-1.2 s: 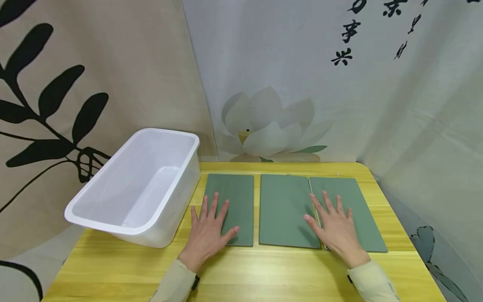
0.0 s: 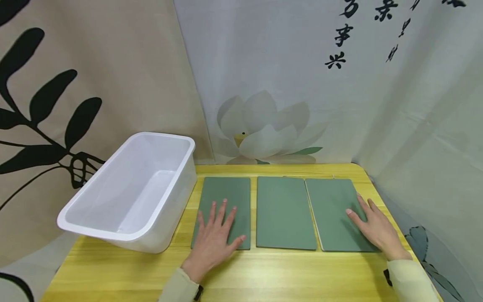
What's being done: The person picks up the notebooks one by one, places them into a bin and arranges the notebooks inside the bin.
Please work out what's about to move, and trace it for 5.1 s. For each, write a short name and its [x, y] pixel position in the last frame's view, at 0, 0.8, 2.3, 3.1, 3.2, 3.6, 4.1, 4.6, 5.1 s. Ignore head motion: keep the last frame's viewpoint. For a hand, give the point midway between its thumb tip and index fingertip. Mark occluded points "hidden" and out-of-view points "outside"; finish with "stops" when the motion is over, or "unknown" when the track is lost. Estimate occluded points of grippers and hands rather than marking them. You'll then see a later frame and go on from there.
green notebook: [341, 214] [341, 214] [362, 210] [344, 200] [339, 198] [321, 196] [296, 186] [270, 180] [230, 173]
right hand: [348, 202] [345, 208] [379, 196] [365, 188] [360, 186] [342, 182] [318, 174] [295, 166] [257, 160]

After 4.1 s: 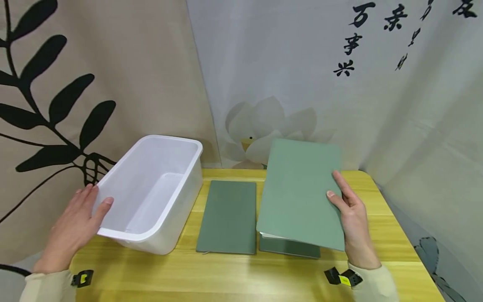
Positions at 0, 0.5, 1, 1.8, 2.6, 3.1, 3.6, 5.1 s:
green notebook: [303, 191] [277, 184] [238, 176] [176, 173] [161, 182] [153, 186] [148, 188] [157, 204]
right hand: [325, 180] [302, 172] [264, 164] [205, 163] [182, 171] [166, 174] [159, 173] [204, 169]

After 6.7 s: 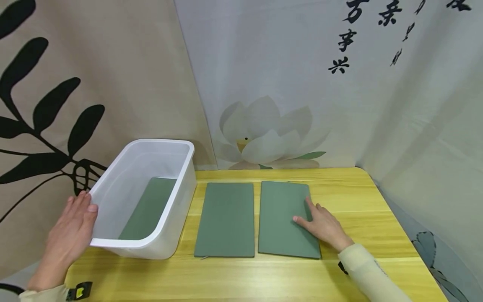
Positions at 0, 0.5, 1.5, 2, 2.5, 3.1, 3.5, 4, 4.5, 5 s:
green notebook: [288, 218] [288, 218] [289, 217] [288, 217] [289, 217] [290, 217] [295, 215] [303, 214] [303, 212] [291, 207]
right hand: [296, 207] [292, 213] [292, 212] [294, 209] [299, 203] [297, 202] [303, 197] [311, 194] [320, 192] [313, 187]

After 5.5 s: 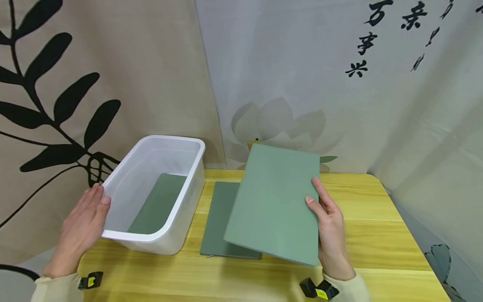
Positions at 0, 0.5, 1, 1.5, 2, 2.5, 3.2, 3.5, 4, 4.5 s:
green notebook: [278, 201] [248, 193] [212, 188] [184, 186] [168, 185] [164, 188] [154, 191] [153, 191] [160, 204] [160, 204]
right hand: [306, 186] [276, 179] [241, 175] [211, 170] [192, 169] [180, 169] [164, 172] [156, 173] [151, 174] [195, 180]

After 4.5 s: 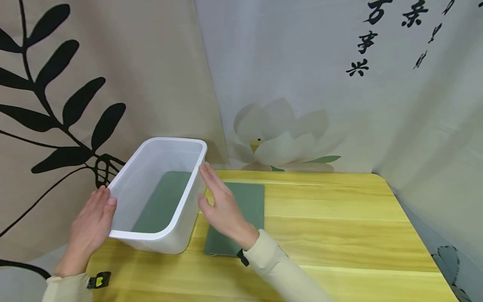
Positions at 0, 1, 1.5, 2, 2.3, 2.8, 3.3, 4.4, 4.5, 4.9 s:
green notebook: [238, 219] [238, 219] [237, 218] [251, 221] [253, 222] [253, 222] [252, 221] [267, 225] [270, 226] [275, 226]
right hand: [196, 180] [245, 208] [248, 218] [262, 220] [262, 219] [259, 219] [259, 216] [280, 212] [281, 212] [288, 210]

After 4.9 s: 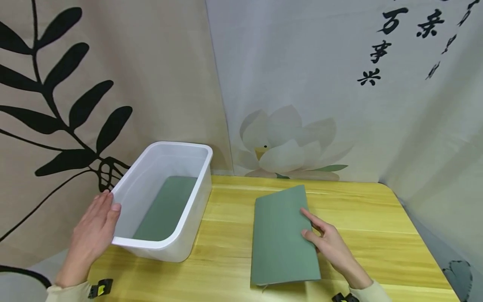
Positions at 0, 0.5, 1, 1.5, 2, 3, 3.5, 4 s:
green notebook: [283, 236] [286, 232] [283, 219] [267, 204] [230, 197] [186, 193] [179, 193] [171, 195]
right hand: [295, 219] [303, 217] [307, 204] [297, 191] [264, 184] [218, 180] [207, 179] [192, 180]

